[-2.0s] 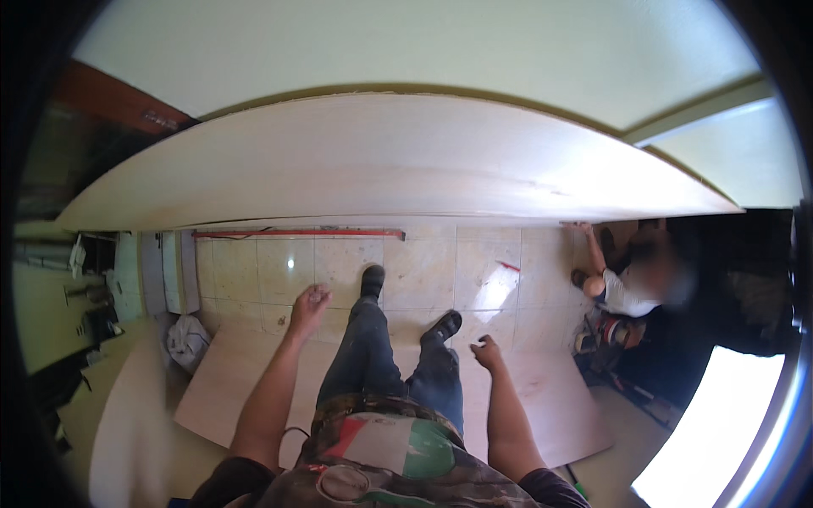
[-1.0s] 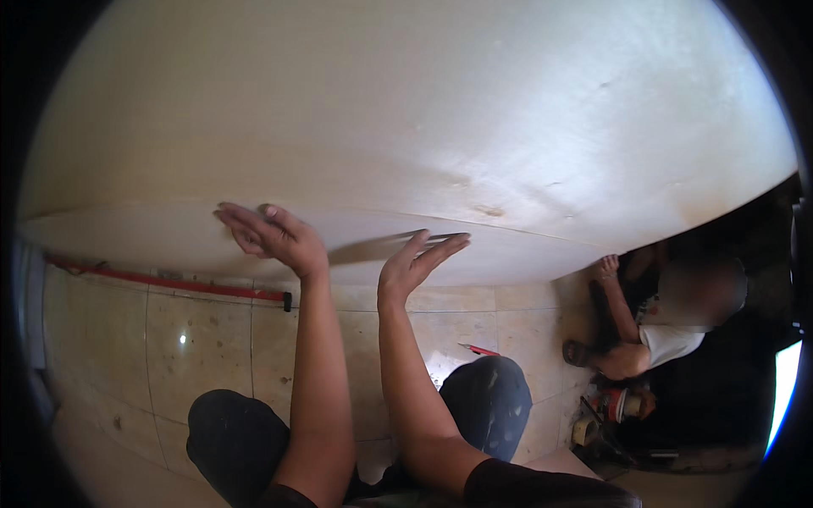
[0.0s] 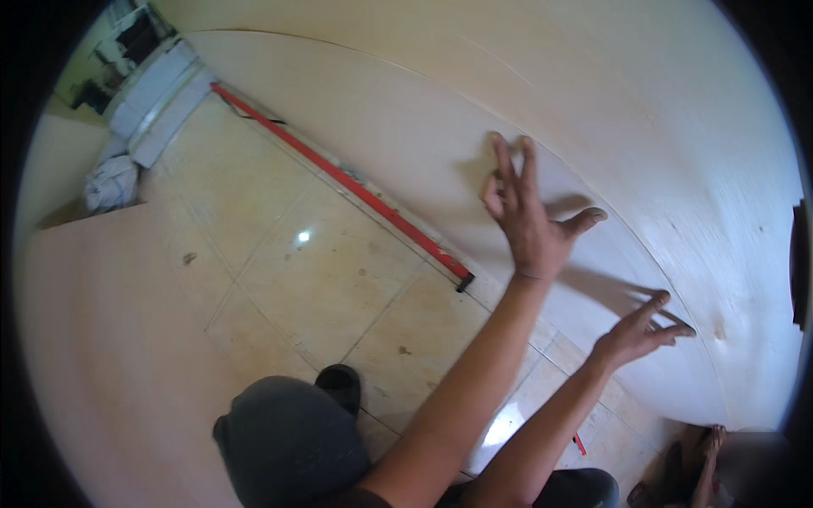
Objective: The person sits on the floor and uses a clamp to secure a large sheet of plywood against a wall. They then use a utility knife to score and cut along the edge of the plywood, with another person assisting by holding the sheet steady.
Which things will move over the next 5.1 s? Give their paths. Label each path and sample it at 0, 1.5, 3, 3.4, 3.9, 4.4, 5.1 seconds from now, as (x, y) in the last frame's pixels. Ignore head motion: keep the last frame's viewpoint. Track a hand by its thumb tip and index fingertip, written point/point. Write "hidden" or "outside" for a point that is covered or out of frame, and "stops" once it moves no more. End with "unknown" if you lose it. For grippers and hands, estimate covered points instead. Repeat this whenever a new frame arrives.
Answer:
red utility knife: (579, 443) (579, 443) (565, 433) (617, 452) (711, 451) (720, 437) (724, 429)
left hand: (607, 215)/(524, 138) (610, 260)/(606, 280) (611, 219)/(572, 181) (536, 170)/(526, 129) (564, 195)/(528, 150) (561, 204)/(547, 165) (724, 450)/(734, 469)
right hand: (668, 292)/(690, 330) (685, 320)/(708, 335) (562, 445)/(564, 439) (617, 455)/(615, 449) (720, 441)/(715, 447) (727, 432)/(727, 430) (731, 424)/(731, 423)

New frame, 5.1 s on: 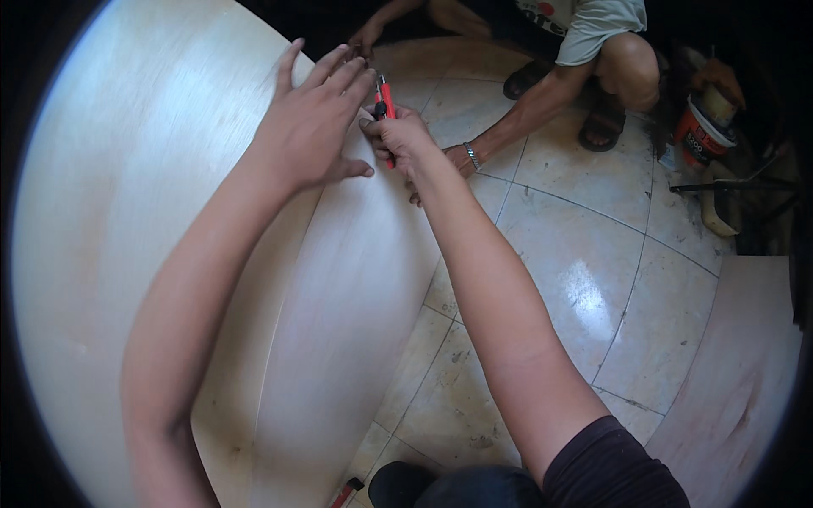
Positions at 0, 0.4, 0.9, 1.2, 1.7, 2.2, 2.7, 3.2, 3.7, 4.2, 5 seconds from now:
red utility knife: (385, 112) (394, 143) (366, 164) (367, 163) (377, 173) (424, 234) (413, 230) (377, 173) (369, 163) stops
left hand: (357, 156)/(372, 68) (330, 165)/(334, 93) (334, 143)/(344, 85) (338, 140)/(355, 78) (343, 153)/(350, 91) (340, 146)/(361, 95) (344, 154)/(355, 102) (345, 141)/(347, 79) (343, 148)/(334, 99) stops
right hand: (358, 122)/(364, 112) (376, 149)/(377, 152) (367, 140)/(376, 128) (375, 139)/(383, 117) (387, 149)/(397, 129) (416, 246)/(422, 213) (409, 245)/(414, 212) (371, 158)/(382, 139) (373, 139)/(382, 117) stops

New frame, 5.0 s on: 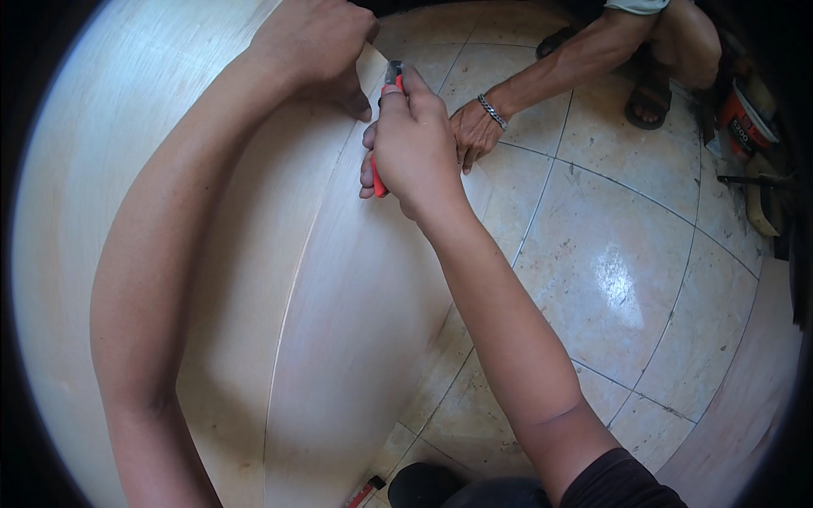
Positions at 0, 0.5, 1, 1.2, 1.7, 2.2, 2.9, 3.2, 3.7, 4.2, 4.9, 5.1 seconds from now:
red utility knife: (386, 123) (388, 124) (387, 123) (387, 126) (391, 128) (389, 125) (390, 124) (394, 122) (391, 126) (388, 139) (382, 154) (377, 162)
left hand: (352, 112)/(342, 52) (348, 71)/(339, 49) (347, 50)/(341, 48) stops
right hand: (394, 98)/(400, 77) (399, 96)/(399, 76) (397, 95)/(396, 75) (397, 98)/(399, 79) (396, 99)/(399, 81) (399, 92)/(402, 77) (398, 93)/(403, 77) (400, 91)/(391, 78) (400, 92)/(393, 81) (391, 106)/(393, 87) (388, 123)/(385, 111) (381, 129)/(379, 118)

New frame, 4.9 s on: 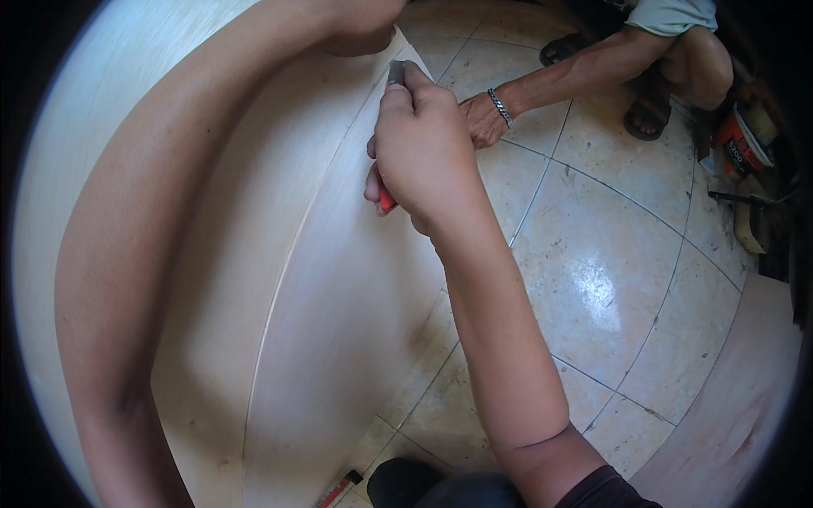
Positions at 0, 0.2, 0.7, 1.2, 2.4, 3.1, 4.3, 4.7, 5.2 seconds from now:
red utility knife: (389, 132) (384, 140) (376, 157) (365, 174) (351, 198) (409, 110) (398, 133) (390, 159) (375, 188)
right hand: (401, 99)/(395, 90) (394, 105)/(388, 96) (383, 120)/(381, 109) (371, 142)/(369, 127) (350, 173)/(363, 146) (418, 70)/(418, 64) (392, 96)/(392, 80) (382, 122)/(388, 99) (365, 156)/(377, 134)

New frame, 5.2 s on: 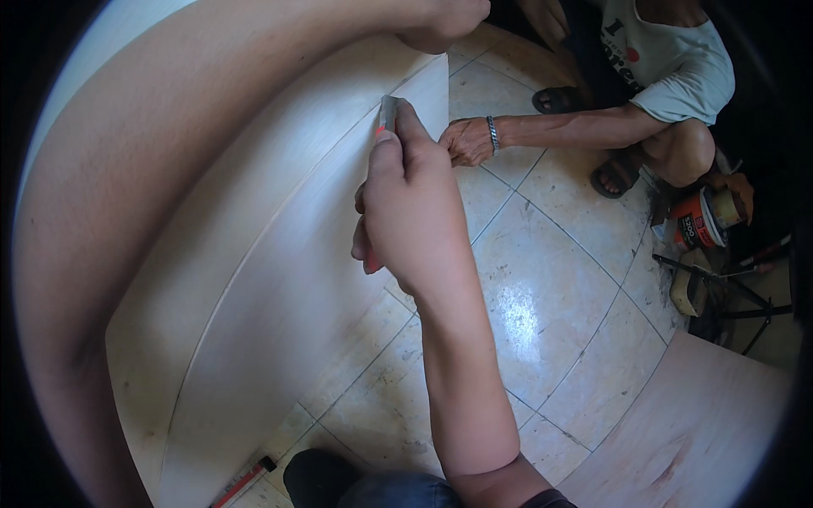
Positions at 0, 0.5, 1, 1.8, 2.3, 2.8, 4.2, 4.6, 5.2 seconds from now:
red utility knife: (379, 175) (362, 194) (342, 212) (329, 235) (361, 212) (370, 194) (319, 242) (303, 263) (274, 304)
left hand: (419, 24)/(416, 18) (417, 25)/(419, 17) (425, 23)/(423, 16) (449, 27)/(472, 21) (219, 452)/(215, 466) (209, 412)/(209, 433) stops
right hand: (387, 142)/(393, 125) (368, 158)/(381, 134) (345, 188)/(365, 162) (328, 198)/(347, 162) (354, 174)/(370, 137) (352, 175)/(382, 124) (305, 219)/(302, 209) (289, 244)/(285, 228) (258, 288)/(257, 275)

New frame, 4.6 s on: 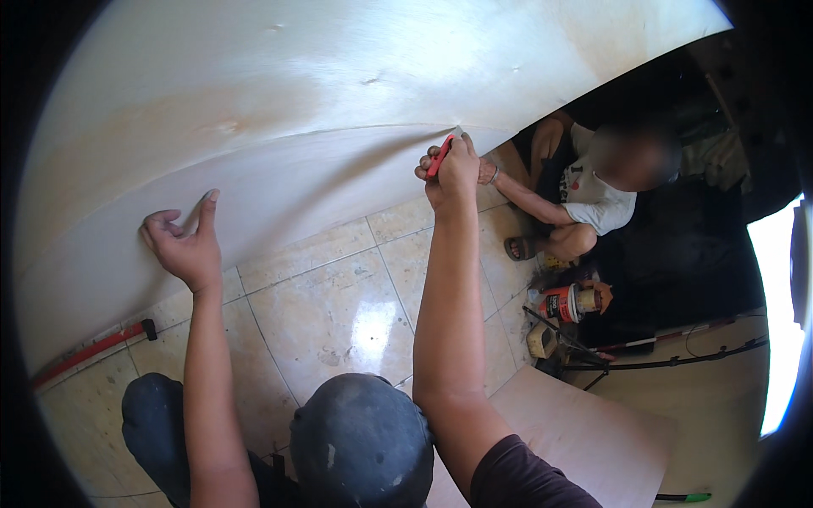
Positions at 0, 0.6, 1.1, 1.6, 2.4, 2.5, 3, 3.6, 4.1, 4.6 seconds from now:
red utility knife: (442, 154) (420, 155) (407, 153) (383, 158) (321, 172) (320, 170) (335, 175) (374, 171) (342, 172) (276, 189)
left hand: (212, 193)/(178, 217) (219, 192)/(181, 215) (225, 189)/(187, 211) (230, 189)/(192, 209) (225, 189)/(192, 210) (215, 194)/(191, 213) (75, 261)/(43, 291) unknown
right hand: (451, 142)/(452, 135) (432, 143)/(431, 137) (417, 140)/(416, 130) (393, 142)/(391, 135) (332, 148)/(342, 139) (332, 148)/(346, 139) (345, 150)/(339, 149) (379, 146)/(371, 147) (350, 147)/(341, 152) (281, 161)/(272, 167)

